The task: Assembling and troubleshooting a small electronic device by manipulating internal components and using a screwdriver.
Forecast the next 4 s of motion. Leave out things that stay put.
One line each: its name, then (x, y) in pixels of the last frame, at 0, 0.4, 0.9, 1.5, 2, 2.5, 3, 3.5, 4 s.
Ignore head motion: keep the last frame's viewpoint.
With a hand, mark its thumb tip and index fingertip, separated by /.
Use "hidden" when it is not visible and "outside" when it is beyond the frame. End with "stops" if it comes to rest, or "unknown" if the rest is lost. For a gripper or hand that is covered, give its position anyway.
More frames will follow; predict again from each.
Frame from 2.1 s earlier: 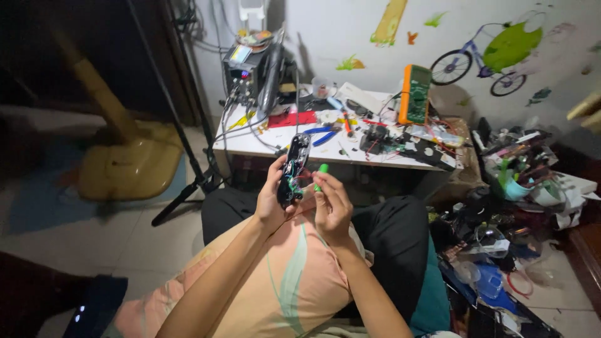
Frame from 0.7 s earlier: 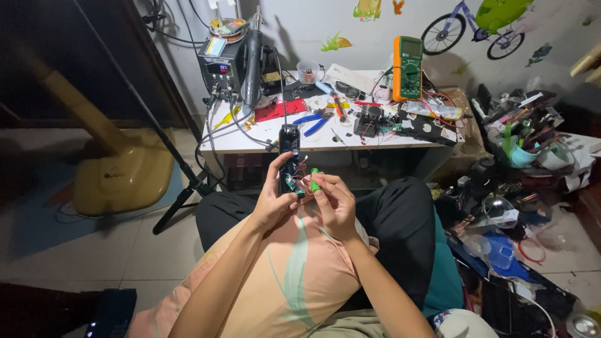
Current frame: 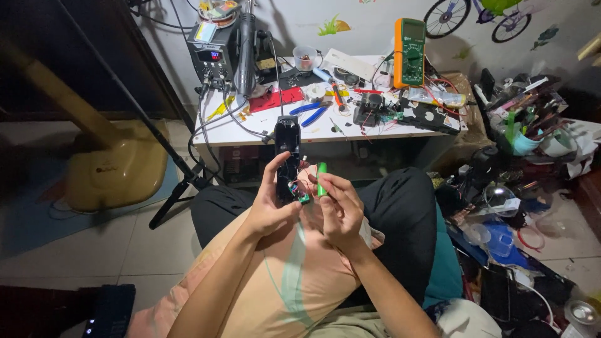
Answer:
black opened electronic device: (287, 160) (289, 169) (303, 191) (302, 173) (296, 174) (293, 174) (297, 179) (302, 183) (305, 185)
green cylindrical battery: (322, 179) (328, 189) (350, 214) (341, 190) (334, 187) (328, 192) (335, 187) stops
left hand: (300, 204)/(283, 149) (306, 226)/(286, 156) (313, 251)/(307, 187) (303, 206)/(275, 151) (278, 179)/(282, 149) (278, 178)/(270, 149) (279, 184)/(292, 166) (284, 184)/(297, 168) (285, 187)/(299, 170)
right hand: (323, 196)/(322, 180) (328, 208)/(331, 193) (357, 240)/(372, 234) (337, 215)/(345, 200) (339, 211)/(344, 196) (331, 220)/(338, 191) (336, 217)/(345, 187) (337, 219)/(345, 188) (340, 214)/(345, 187)

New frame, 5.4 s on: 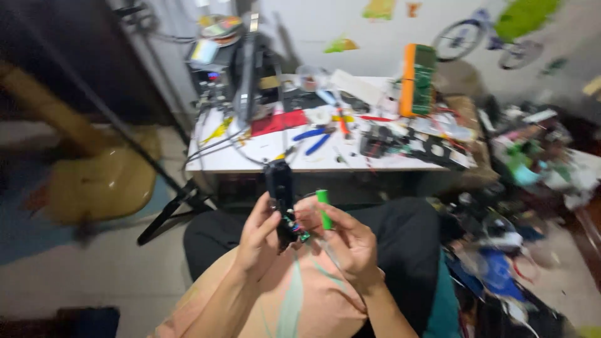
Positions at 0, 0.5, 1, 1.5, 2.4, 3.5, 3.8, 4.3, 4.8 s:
black opened electronic device: (282, 202) (269, 191) (268, 186) (259, 129) (300, 124) (298, 133) (296, 131) (296, 134) (296, 147)
green cylindrical battery: (324, 209) (308, 190) (297, 179) (310, 142) (330, 148) (325, 155) stops
orange and black screwdriver: (344, 120) (344, 120) (344, 120) (344, 120) (344, 120) (351, 72) (307, 104) (301, 110) (294, 118)
left hand: (280, 213)/(282, 192) (258, 191)/(272, 184) (264, 192)/(260, 175) (266, 144)/(258, 120) (294, 133)/(290, 121) (301, 154)/(285, 130) (299, 149)/(284, 127) (298, 149)/(284, 128) (315, 173)/(284, 135)
right hand: (322, 230)/(319, 206) (315, 205)/(307, 184) (283, 189)/(276, 177) (313, 146)/(307, 140) (337, 145)/(323, 128) (348, 67)/(355, 67) (304, 104)/(307, 86) (297, 111)/(298, 91) (289, 119)/(283, 110)

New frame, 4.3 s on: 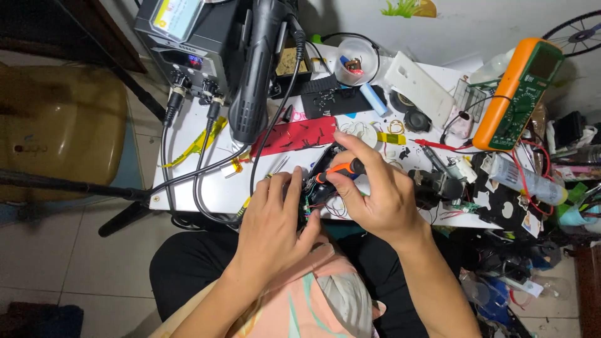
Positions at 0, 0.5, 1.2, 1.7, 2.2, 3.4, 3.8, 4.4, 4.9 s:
black opened electronic device: (317, 183) (314, 195) (313, 186) (311, 191) (310, 192) (306, 203) stops
orange and black screwdriver: (339, 171) (325, 186) (340, 193) (337, 189) (338, 190) (320, 207) (320, 198) (330, 199) (327, 203)
left hand: (318, 210)/(300, 168) (335, 240)/(298, 173) (298, 232)/(298, 178) (298, 230)/(299, 177) (296, 230)/(299, 178) (290, 231)/(300, 182) stops
right hand: (332, 173)/(341, 138) (316, 187)/(308, 174) (330, 197)/(325, 169) (327, 189)/(322, 164) (325, 188)/(329, 169) (320, 199)/(311, 182) (317, 197)/(315, 175) (331, 195)/(321, 180) (330, 191)/(328, 180)

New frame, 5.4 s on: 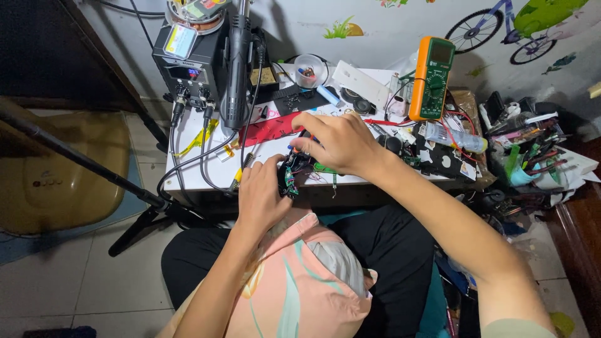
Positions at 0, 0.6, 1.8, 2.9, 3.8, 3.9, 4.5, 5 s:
black opened electronic device: (294, 169) (300, 160) (294, 158) (294, 158) (290, 156) (289, 155) (288, 157) (296, 154)
orange and black screwdriver: (300, 141) (320, 125) (306, 136) (312, 127) (298, 141) (302, 139) (303, 131) (323, 124)
left hand: (283, 196)/(282, 156) (303, 192)/(277, 145) (286, 180)/(279, 151) (287, 179)/(278, 152) (286, 175)/(278, 151) (285, 175)/(278, 151) (284, 173)/(276, 149) (296, 166)/(277, 142)
right hand: (297, 137)/(294, 126) (324, 118)/(313, 106) (300, 133)/(303, 131) (305, 121)/(305, 120) (293, 134)/(293, 130) (301, 142)/(286, 130) (295, 131)/(288, 121) (322, 125)/(315, 113)

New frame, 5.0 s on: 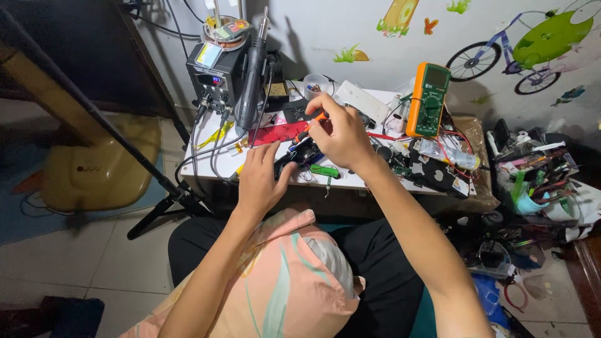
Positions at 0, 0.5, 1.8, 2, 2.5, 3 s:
orange and black screwdriver: (315, 124) (322, 117) (353, 139) (339, 139) (319, 148) (307, 146)
small yellow screwdriver: (240, 170) (240, 170) (240, 170) (250, 168) (253, 148) (246, 148)
left hand: (293, 163)/(280, 142) (277, 138)/(280, 127) (239, 156)/(246, 145) (241, 166)/(238, 169) (245, 147)/(243, 145) (289, 179)/(276, 151)
right hand: (314, 125)/(309, 114) (329, 113)/(325, 108) (352, 138)/(373, 119) (334, 139)/(357, 117) (315, 149)/(341, 135) (304, 149)/(322, 133)

